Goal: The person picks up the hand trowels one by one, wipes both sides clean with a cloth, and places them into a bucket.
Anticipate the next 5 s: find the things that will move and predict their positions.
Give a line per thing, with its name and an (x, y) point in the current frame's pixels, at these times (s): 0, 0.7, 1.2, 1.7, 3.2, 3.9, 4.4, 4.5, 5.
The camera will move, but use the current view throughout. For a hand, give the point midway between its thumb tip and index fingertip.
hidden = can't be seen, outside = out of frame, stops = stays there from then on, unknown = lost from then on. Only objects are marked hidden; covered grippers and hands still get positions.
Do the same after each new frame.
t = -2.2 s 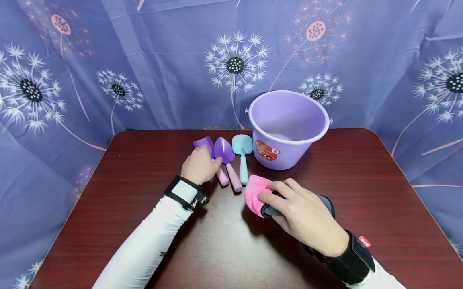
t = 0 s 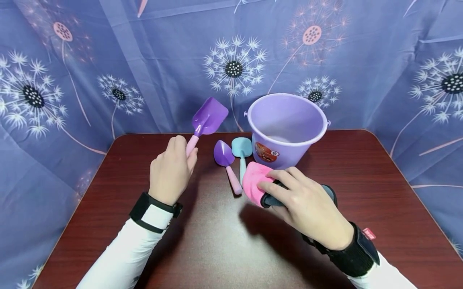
purple square-bladed trowel with pink handle: (197, 134) (229, 150) (238, 162) (241, 167) (242, 162) (242, 162) (238, 164) (238, 164) (243, 161)
pink and dark grey cloth: (262, 188) (257, 179) (257, 177) (264, 169) (283, 151) (264, 166) (257, 175) (257, 175) (267, 166)
left hand: (191, 150) (212, 161) (224, 172) (227, 177) stops
right hand: (265, 196) (259, 184) (260, 181) (266, 170) (288, 154) (263, 174) (260, 181) (263, 182) (272, 169)

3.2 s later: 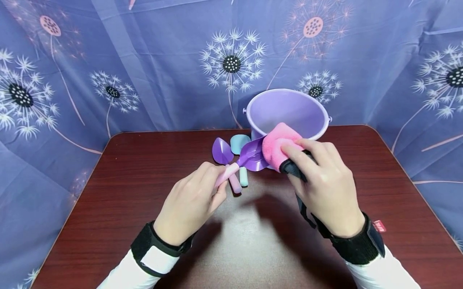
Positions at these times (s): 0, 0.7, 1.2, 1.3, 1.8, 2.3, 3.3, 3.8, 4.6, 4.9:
pink and dark grey cloth: (284, 151) (264, 166) (257, 176) (257, 176) (267, 166) (279, 154) (261, 170) (257, 171) (268, 163) (274, 157)
right hand: (289, 153) (263, 175) (260, 182) (263, 182) (272, 169) (282, 159) (260, 176) (260, 178) (271, 167) (278, 160)

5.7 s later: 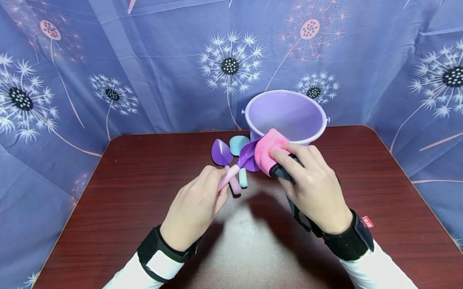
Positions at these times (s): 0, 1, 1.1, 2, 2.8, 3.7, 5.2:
purple square-bladed trowel with pink handle: (241, 163) (240, 168) (240, 168) (243, 164) (242, 164) (243, 164) (224, 154)
pink and dark grey cloth: (276, 156) (260, 171) (259, 172) (268, 165) (282, 153) (265, 167) (266, 169)
left hand: (227, 180) (232, 183) (232, 183) (230, 181) (230, 179) (231, 181) (210, 170)
right hand: (277, 161) (258, 176) (257, 177) (268, 171) (281, 159) (262, 176) (268, 175)

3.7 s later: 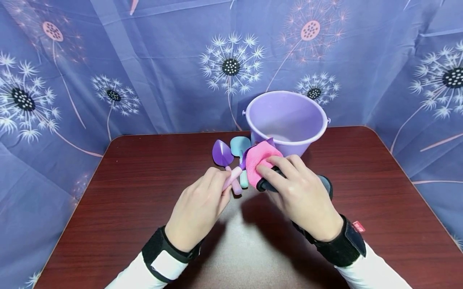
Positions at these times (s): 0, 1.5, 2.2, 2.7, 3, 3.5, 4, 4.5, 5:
purple square-bladed trowel with pink handle: (244, 165) (225, 155) (231, 178) (238, 175) (237, 174) (236, 172) (235, 169) (234, 167) (233, 165)
pink and dark grey cloth: (266, 168) (267, 169) (254, 182) (271, 162) (280, 154) (281, 154) (267, 167) (258, 178) (262, 173)
left hand: (232, 181) (211, 170) (219, 187) (218, 187) (218, 186) (217, 185) (217, 184) (222, 185) (221, 182)
right hand: (263, 176) (269, 175) (261, 184) (276, 166) (285, 159) (284, 158) (268, 172) (261, 181) (267, 177)

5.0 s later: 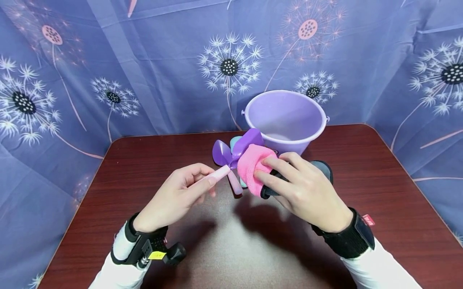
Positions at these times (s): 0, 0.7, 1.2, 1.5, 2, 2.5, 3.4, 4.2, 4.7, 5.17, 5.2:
purple square-bladed trowel with pink handle: (232, 165) (230, 163) (229, 161) (230, 162) (232, 161) (233, 162) (239, 175) (238, 172) (236, 169) stops
pink and dark grey cloth: (261, 173) (279, 153) (279, 153) (271, 161) (261, 173) (254, 181) (275, 158) (283, 150) (270, 162) (259, 173) (259, 174)
left hand: (220, 181) (215, 180) (215, 179) (217, 179) (221, 179) (223, 180) (226, 190) (224, 188) (223, 185) stops
right hand: (265, 176) (281, 158) (281, 158) (270, 167) (259, 181) (257, 187) (278, 163) (286, 154) (269, 167) (258, 180) (257, 181)

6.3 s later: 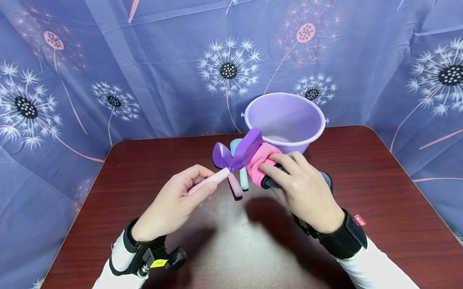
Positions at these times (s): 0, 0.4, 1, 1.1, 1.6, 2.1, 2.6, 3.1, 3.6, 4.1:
purple square-bladed trowel with pink handle: (232, 168) (234, 169) (235, 171) (235, 171) (235, 169) (230, 164) (226, 142) (241, 120) (259, 116) (267, 114)
pink and dark grey cloth: (268, 167) (276, 158) (274, 161) (272, 163) (263, 173) (258, 179) (261, 182) (264, 188) (263, 194) (261, 199)
left hand: (219, 185) (221, 186) (223, 188) (223, 188) (222, 188) (219, 181) (212, 158) (226, 133) (247, 120) (261, 115)
right hand: (264, 174) (277, 163) (272, 167) (269, 170) (260, 182) (258, 189) (262, 192) (267, 196) (267, 201) (266, 206)

